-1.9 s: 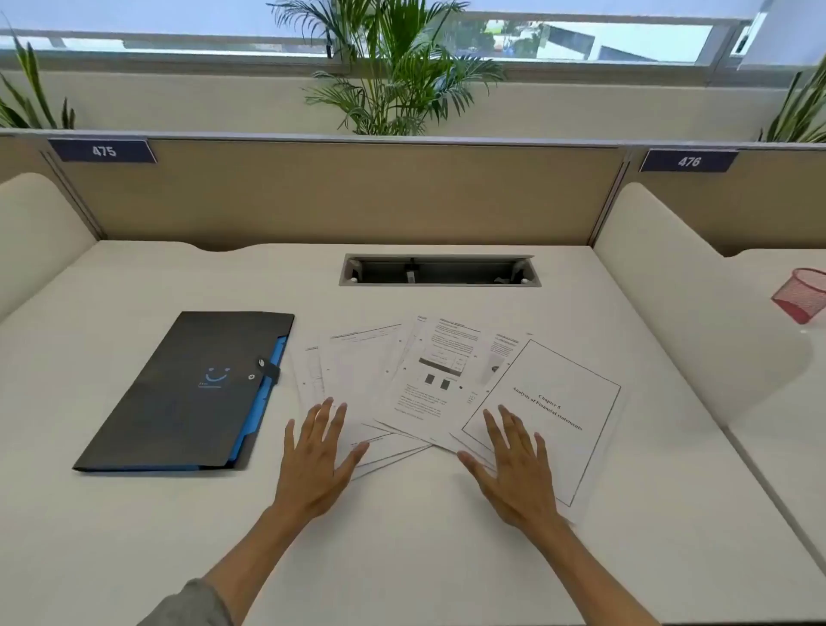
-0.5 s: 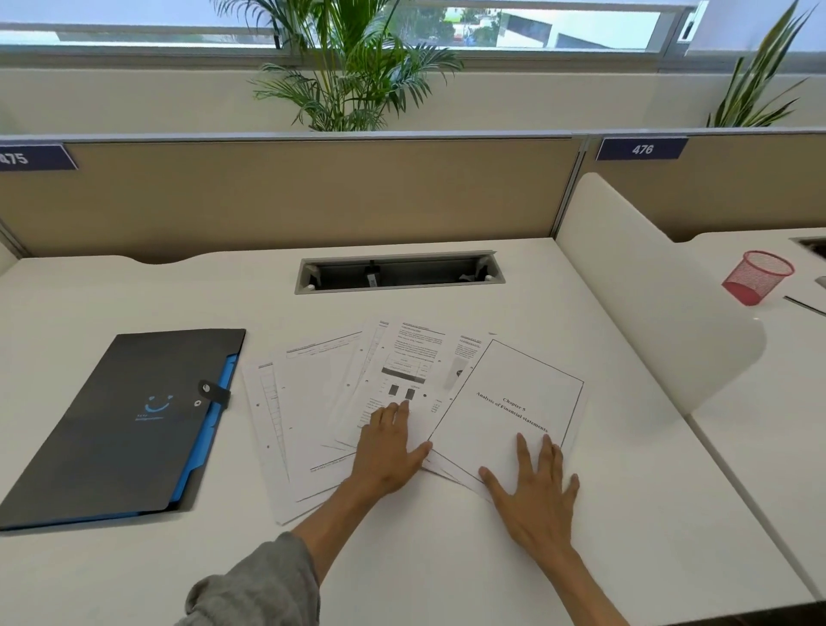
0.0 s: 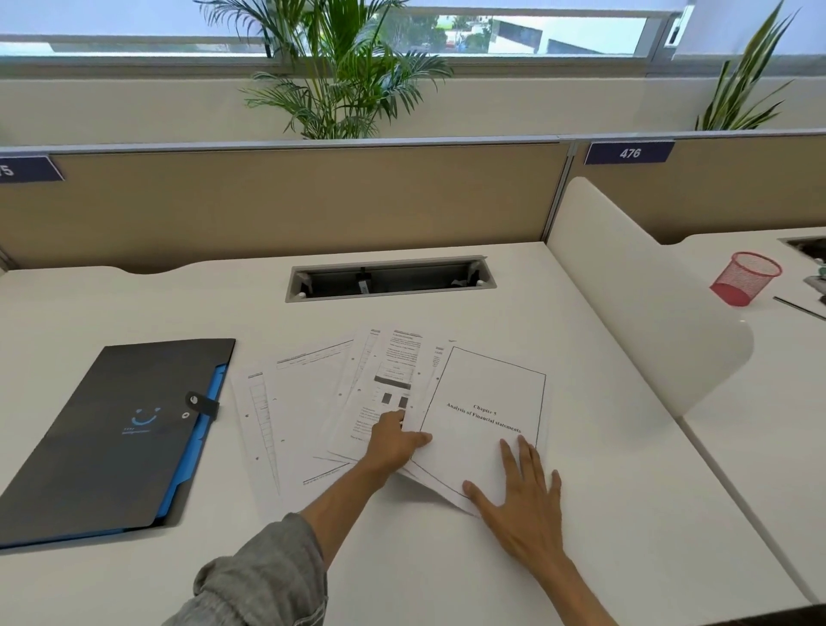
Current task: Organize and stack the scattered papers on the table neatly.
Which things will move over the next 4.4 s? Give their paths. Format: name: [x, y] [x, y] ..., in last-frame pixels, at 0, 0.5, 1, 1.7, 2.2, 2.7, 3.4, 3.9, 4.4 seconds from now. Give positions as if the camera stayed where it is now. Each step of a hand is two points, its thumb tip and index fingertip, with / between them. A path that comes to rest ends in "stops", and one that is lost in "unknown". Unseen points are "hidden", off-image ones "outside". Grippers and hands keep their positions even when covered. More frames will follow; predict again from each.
stack of printed papers with a bordered title page: [480, 419] [465, 413] [459, 424] [472, 418] [450, 401] [419, 373] [395, 364] [397, 407] [400, 411]
left hand: [430, 439]/[424, 424] [403, 427]/[414, 413] [372, 419]/[378, 419] [366, 424]/[348, 408] [361, 413]/[365, 401] [348, 412]/[357, 393] [341, 397]/[338, 377] [348, 371]/[350, 359] [359, 382]/[356, 361]
right hand: [469, 484]/[507, 438] [516, 434]/[537, 427] [492, 443]/[489, 434] [504, 437]/[501, 430] [487, 415]/[485, 410] [457, 388]/[475, 363] [425, 379]/[431, 372] [433, 363]/[440, 358] [445, 372]/[450, 363]

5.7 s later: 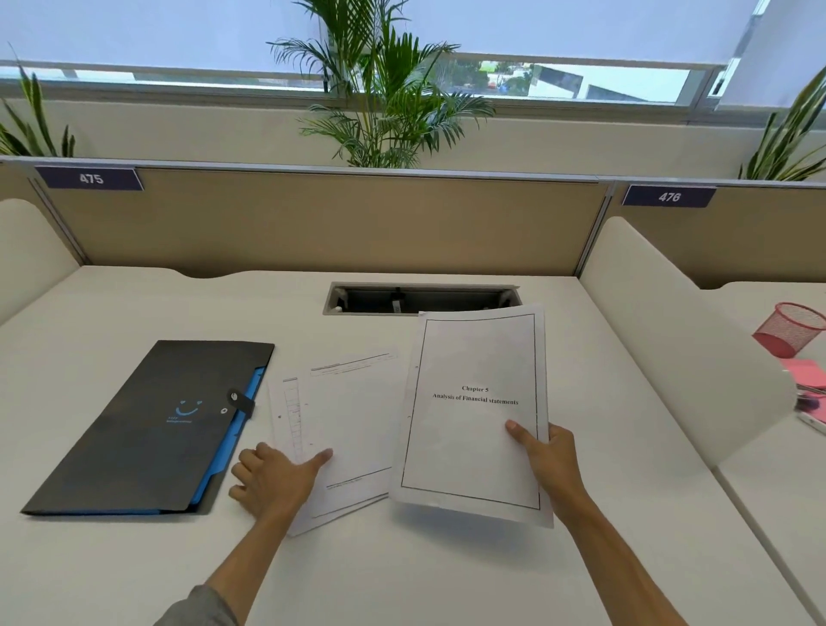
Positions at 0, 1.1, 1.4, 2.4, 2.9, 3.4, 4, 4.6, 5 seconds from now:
stack of printed papers with a bordered title page: [475, 407] [454, 396] [425, 388] [413, 354] [406, 346] [411, 390] [415, 388] [412, 387] [406, 378]
small batch of loose printed sheets: [338, 436] [343, 424] [331, 400] hidden hidden hidden hidden hidden hidden
left hand: [329, 451]/[265, 460] [336, 442]/[321, 424] [352, 425]/[346, 406] [361, 388]/[360, 366] [363, 371]/[363, 350] [369, 356]/[371, 349] [386, 359]/[390, 352] [376, 353]/[379, 345] [362, 345]/[371, 346]
right hand: [510, 423]/[509, 424] [491, 409]/[489, 404] [469, 393]/[468, 388] [443, 364]/[450, 359] [442, 350]/[449, 344] [450, 339]/[456, 335] [453, 352]/[459, 340] [452, 353]/[458, 341] [462, 381]/[462, 372]

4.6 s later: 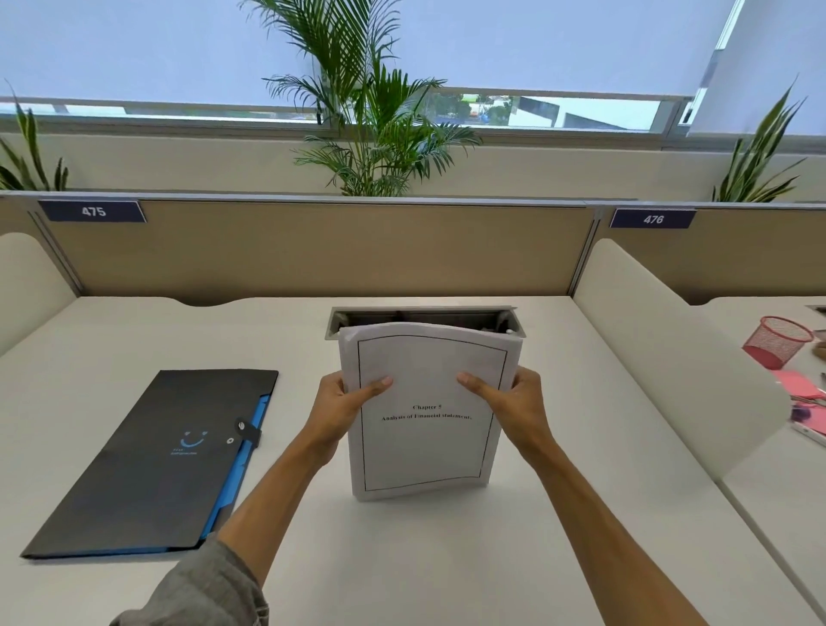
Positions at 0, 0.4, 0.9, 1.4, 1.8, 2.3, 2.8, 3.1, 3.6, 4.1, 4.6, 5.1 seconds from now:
stack of printed papers with a bordered title page: [426, 410] [418, 401] [403, 352] [431, 360] [417, 383] [417, 419] [424, 421] [423, 421] [447, 395] [426, 378] [423, 400] [426, 403]
left hand: [391, 378]/[393, 370] [375, 370]/[383, 371] [346, 353]/[348, 343] [330, 377]/[342, 348] [358, 398]/[354, 387] [356, 399]/[350, 385] [363, 405]/[361, 391] [361, 398]/[366, 386] [385, 346]/[380, 321] [393, 391]/[398, 385] [394, 411]/[395, 409] [386, 418]/[378, 399]
right hand: [463, 375]/[468, 363] [473, 403]/[472, 393] [453, 422]/[453, 413] [493, 395]/[492, 395] [479, 406]/[481, 415] [490, 402]/[492, 399] [491, 396]/[499, 379] [487, 396]/[492, 380] [461, 372]/[477, 389] [472, 380]/[468, 378] [461, 402]/[458, 404] [470, 410]/[482, 395]

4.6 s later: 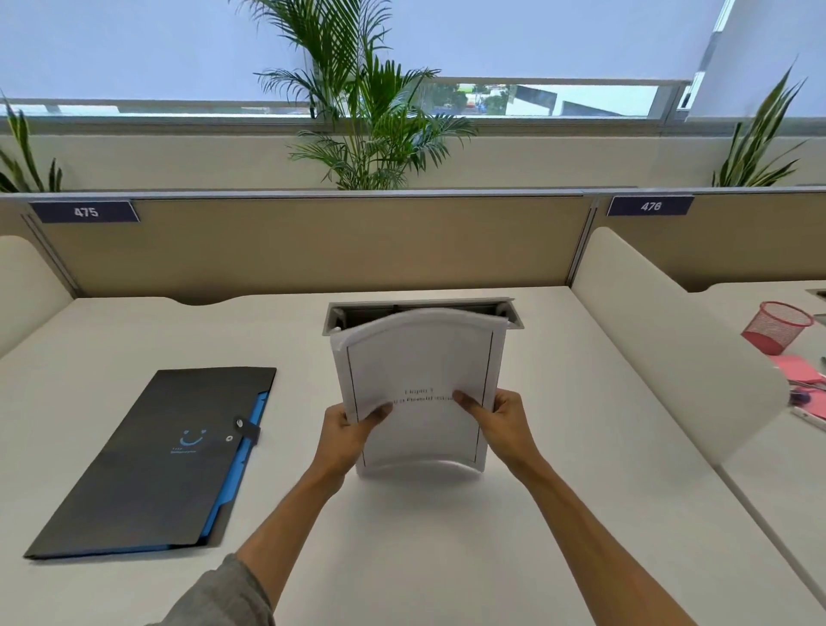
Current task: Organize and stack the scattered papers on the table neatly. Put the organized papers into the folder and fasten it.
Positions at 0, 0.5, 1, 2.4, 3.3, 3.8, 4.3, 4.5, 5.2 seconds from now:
stack of printed papers with a bordered title page: [419, 394] [423, 396] [417, 436] [417, 443] stops
black and blue folder with a smiley: [165, 456] [165, 456] [165, 456] [165, 456] [165, 456] [169, 458] [230, 433] [254, 435] [264, 450]
left hand: [390, 406]/[391, 403] [383, 412]/[375, 393] [374, 452]/[359, 418] [310, 429]/[299, 415] [134, 468]/[108, 462] [111, 487]/[91, 488] [162, 461]/[150, 453] [187, 459]/[175, 452] [207, 479]/[192, 456]
right hand: [458, 395]/[455, 397] [467, 402]/[479, 387] [468, 433]/[475, 418] [381, 422]/[393, 405] [219, 475]/[247, 447] [223, 480]/[239, 468] [286, 453]/[310, 433] [307, 454]/[329, 434] [333, 445]/[345, 433]

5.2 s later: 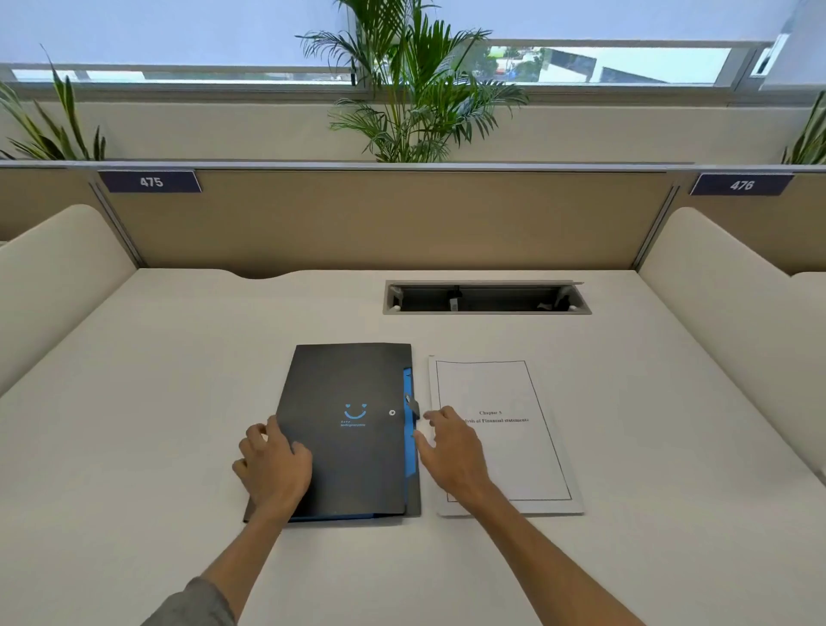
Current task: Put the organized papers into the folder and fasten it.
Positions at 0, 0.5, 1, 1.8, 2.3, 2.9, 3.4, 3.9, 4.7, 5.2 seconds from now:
stack of printed papers with a bordered title page: [499, 428] [499, 428] [499, 428] [496, 410] [501, 409] [510, 416] [511, 413] [478, 413] [445, 409] [449, 410]
black and blue folder with a smiley: [343, 426] [343, 426] [343, 426] [343, 426] [343, 426] [343, 426] [340, 429] [343, 426] [389, 430] [411, 432]
left hand: [291, 454]/[274, 430] [431, 444]/[419, 427] [464, 447]/[435, 431] [457, 425]/[454, 405] [455, 426]/[457, 409] [407, 422]/[372, 401] [404, 431]/[362, 410] [384, 400]/[378, 406] [430, 401]/[420, 408] [447, 393]/[436, 403]
right hand: [416, 428]/[424, 415] [499, 450]/[502, 430] [499, 456]/[501, 436] [542, 432]/[562, 408] [541, 423]/[532, 422] [549, 426]/[544, 423] [551, 425]/[546, 421] [522, 420]/[515, 416] [473, 414]/[471, 409] [449, 420]/[457, 429]

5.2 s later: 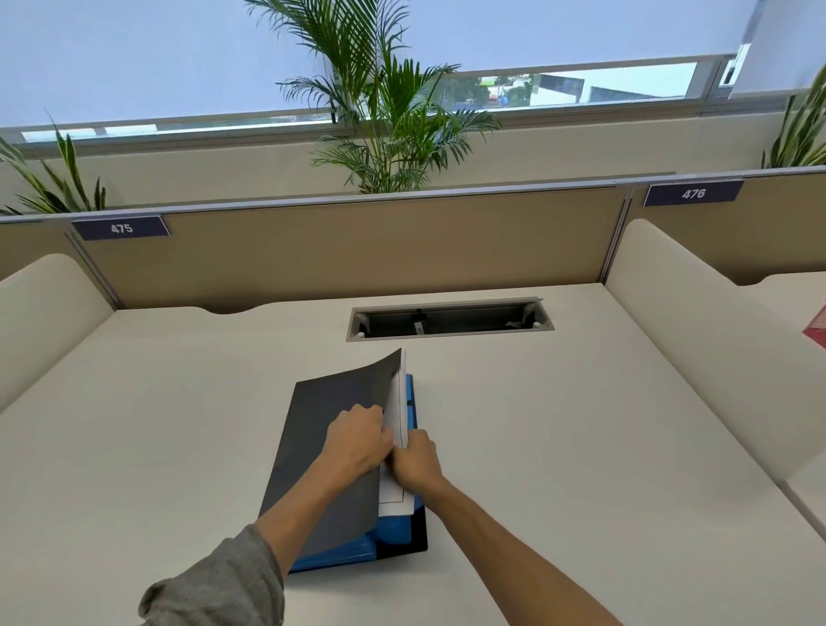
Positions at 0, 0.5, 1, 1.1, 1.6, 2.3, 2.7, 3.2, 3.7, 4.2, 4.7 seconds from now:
stack of printed papers with a bordered title page: [391, 436] [397, 452] hidden hidden hidden hidden hidden hidden hidden hidden hidden
black and blue folder with a smiley: [343, 462] [352, 463] [353, 463] [353, 463] [352, 464] [352, 464] [352, 466] [352, 466] [342, 450] [305, 375] [276, 333]
left hand: [383, 420]/[373, 430] [398, 426]/[389, 432] [413, 436]/[396, 444] [415, 442]/[395, 444] [386, 467]/[376, 438] [384, 472]/[375, 438] [375, 476]/[365, 443] [317, 477]/[276, 485] [294, 471]/[272, 464] [253, 406]/[257, 391] [227, 358]/[232, 347]
right hand: [390, 447]/[396, 456] [389, 449]/[387, 459] [427, 434]/[437, 430] [426, 435]/[429, 425] [411, 455]/[403, 437] [404, 471]/[406, 454] [394, 460]/[407, 450] [402, 479]/[424, 484] [395, 459]/[419, 439] [363, 383]/[386, 369] [331, 352]/[350, 338]

